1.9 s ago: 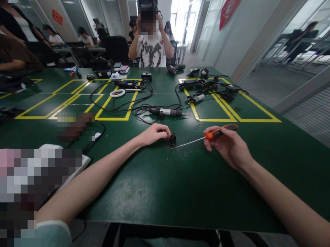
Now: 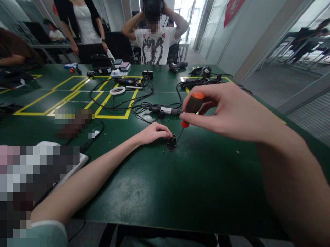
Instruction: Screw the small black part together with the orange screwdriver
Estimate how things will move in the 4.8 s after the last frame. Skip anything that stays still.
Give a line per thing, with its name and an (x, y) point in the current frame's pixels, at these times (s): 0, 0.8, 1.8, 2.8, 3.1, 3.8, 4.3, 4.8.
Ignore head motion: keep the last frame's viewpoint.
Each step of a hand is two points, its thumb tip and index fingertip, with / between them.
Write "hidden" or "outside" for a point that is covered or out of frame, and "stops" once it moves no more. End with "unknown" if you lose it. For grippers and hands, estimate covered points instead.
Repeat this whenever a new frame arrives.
orange and black screwdriver: (189, 115) (185, 116) (186, 118) (191, 112) (190, 111) (188, 110) (178, 114) (187, 115)
small black part: (171, 141) (171, 141) (173, 143) (176, 143) (175, 143) (176, 144) (177, 140) (178, 140)
left hand: (170, 137)/(173, 139) (170, 137)/(172, 139) (178, 96)/(192, 61) (211, 110)/(198, 117) (200, 108)/(209, 109) (211, 113)/(196, 115) (216, 89)/(185, 103) (207, 98)/(197, 104)
right hand: (179, 120)/(187, 118) (179, 122)/(178, 113) (186, 127)/(183, 119) (171, 147)/(165, 142) (172, 147)/(167, 143) (171, 149)/(166, 142) (171, 145)/(171, 135) (173, 144)/(169, 138)

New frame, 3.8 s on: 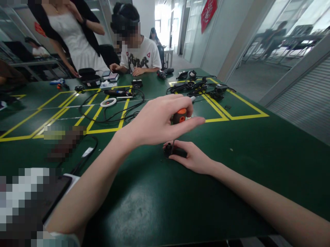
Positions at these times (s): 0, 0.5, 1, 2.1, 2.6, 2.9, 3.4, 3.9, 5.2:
orange and black screwdriver: (178, 119) (169, 125) (178, 125) (178, 125) (174, 124) (173, 120) (163, 118) (164, 121) (167, 125)
left hand: (200, 121)/(186, 123) (200, 100)/(175, 113) (193, 108)/(186, 113) (199, 103)/(187, 109) (194, 108)/(178, 109) (181, 91)/(183, 111) (177, 92)/(176, 106) (190, 105)/(175, 107) (180, 99)/(177, 117)
right hand: (169, 157)/(163, 149) (168, 153)/(167, 142) (170, 152)/(166, 146) (169, 152)/(162, 146) (167, 155)/(170, 147) (172, 154)/(167, 147) (169, 153)/(169, 145) (169, 153)/(168, 146) (170, 153)/(166, 147)

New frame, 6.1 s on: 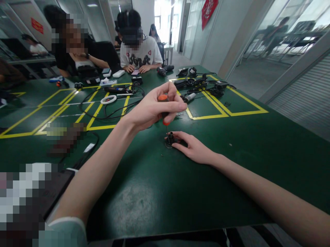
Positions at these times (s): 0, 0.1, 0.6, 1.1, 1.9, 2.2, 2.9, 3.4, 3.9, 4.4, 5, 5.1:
orange and black screwdriver: (166, 117) (168, 117) (167, 118) (167, 118) (167, 118) (171, 119) (173, 114) (171, 113) (176, 115) (172, 114) stops
left hand: (191, 107)/(171, 101) (192, 97)/(180, 100) (196, 97)/(182, 99) (193, 110)/(170, 101) (200, 99)/(178, 103) (187, 114)/(191, 116) (176, 118)/(202, 102) (178, 111)/(184, 108) (184, 112)/(187, 114) (178, 110)/(184, 110) (174, 113)/(186, 109) (176, 111)/(190, 106)

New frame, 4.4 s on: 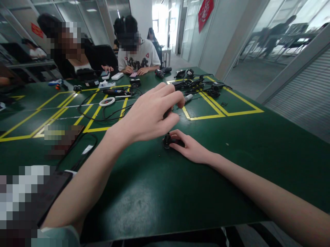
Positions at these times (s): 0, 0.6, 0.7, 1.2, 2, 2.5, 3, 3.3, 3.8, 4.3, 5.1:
left hand: (173, 111)/(179, 111) (170, 113)/(181, 110) (171, 112)/(185, 106) (174, 112)/(185, 109) (172, 115)/(186, 109) (173, 115)/(186, 112) (175, 114)/(186, 111) (171, 116)/(187, 111) (172, 114)/(187, 108) (171, 117)/(187, 110) (174, 117)/(191, 110)

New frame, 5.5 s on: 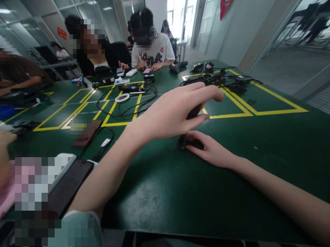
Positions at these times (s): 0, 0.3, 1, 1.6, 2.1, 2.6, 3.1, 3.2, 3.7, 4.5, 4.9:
orange and black screwdriver: (193, 115) (193, 116) (193, 116) (191, 115) (193, 114) (195, 112) (194, 112) (194, 113) (195, 114) (190, 117) (199, 119)
left hand: (199, 113)/(223, 107) (196, 114)/(221, 111) (199, 114)/(217, 111) (195, 114)/(221, 107) (194, 114)/(222, 107) (197, 115)/(236, 95) (202, 114)/(217, 107) (203, 114)/(209, 110) (208, 120)/(200, 115) (203, 124)/(200, 128) (208, 128)/(212, 116)

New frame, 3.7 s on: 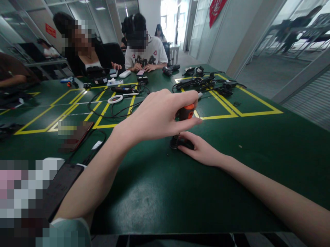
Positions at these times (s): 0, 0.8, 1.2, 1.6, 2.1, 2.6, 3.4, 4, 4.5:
orange and black screwdriver: (185, 116) (180, 119) (187, 120) (176, 118) (181, 119) (174, 117) (183, 119) stops
left hand: (196, 121)/(189, 117) (191, 125)/(188, 129) (195, 129)/(200, 118) (187, 100)/(200, 97) (198, 85)/(201, 121) (206, 102)/(196, 101) (200, 101)/(199, 111) (204, 99)/(195, 107) (204, 95)/(198, 110)

